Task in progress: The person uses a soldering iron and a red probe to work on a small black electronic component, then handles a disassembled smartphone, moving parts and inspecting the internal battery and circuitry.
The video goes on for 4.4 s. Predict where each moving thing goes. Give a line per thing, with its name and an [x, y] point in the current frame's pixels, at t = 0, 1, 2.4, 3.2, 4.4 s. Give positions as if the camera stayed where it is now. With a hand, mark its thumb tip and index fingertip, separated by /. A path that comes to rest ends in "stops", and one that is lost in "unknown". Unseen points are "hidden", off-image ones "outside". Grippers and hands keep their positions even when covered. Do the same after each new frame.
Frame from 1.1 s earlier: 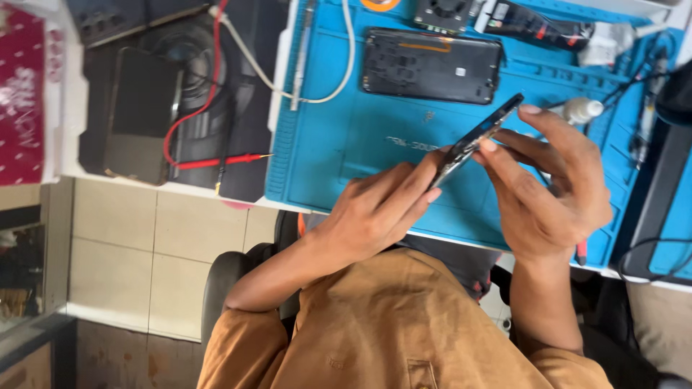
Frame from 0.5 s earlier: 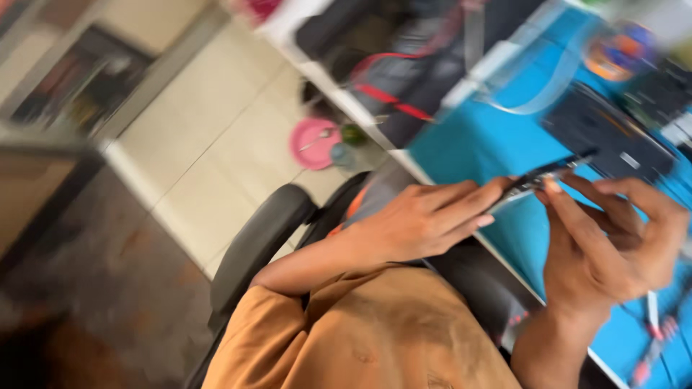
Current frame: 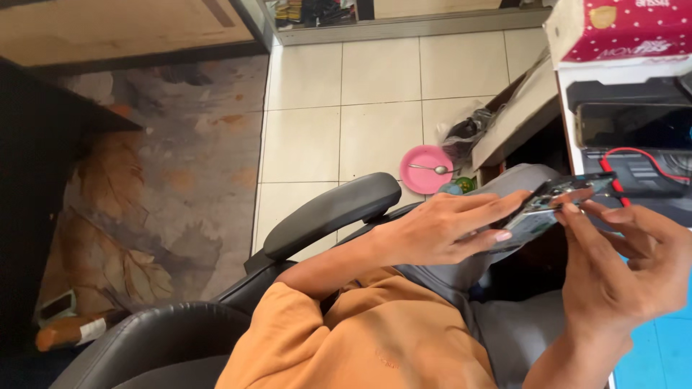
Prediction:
disassembled smartphone with exposed circuitry: [544, 210] outside outside outside outside
left hand: [504, 239]/[529, 193] outside outside outside outside
right hand: [570, 220]/[573, 213] outside outside outside outside

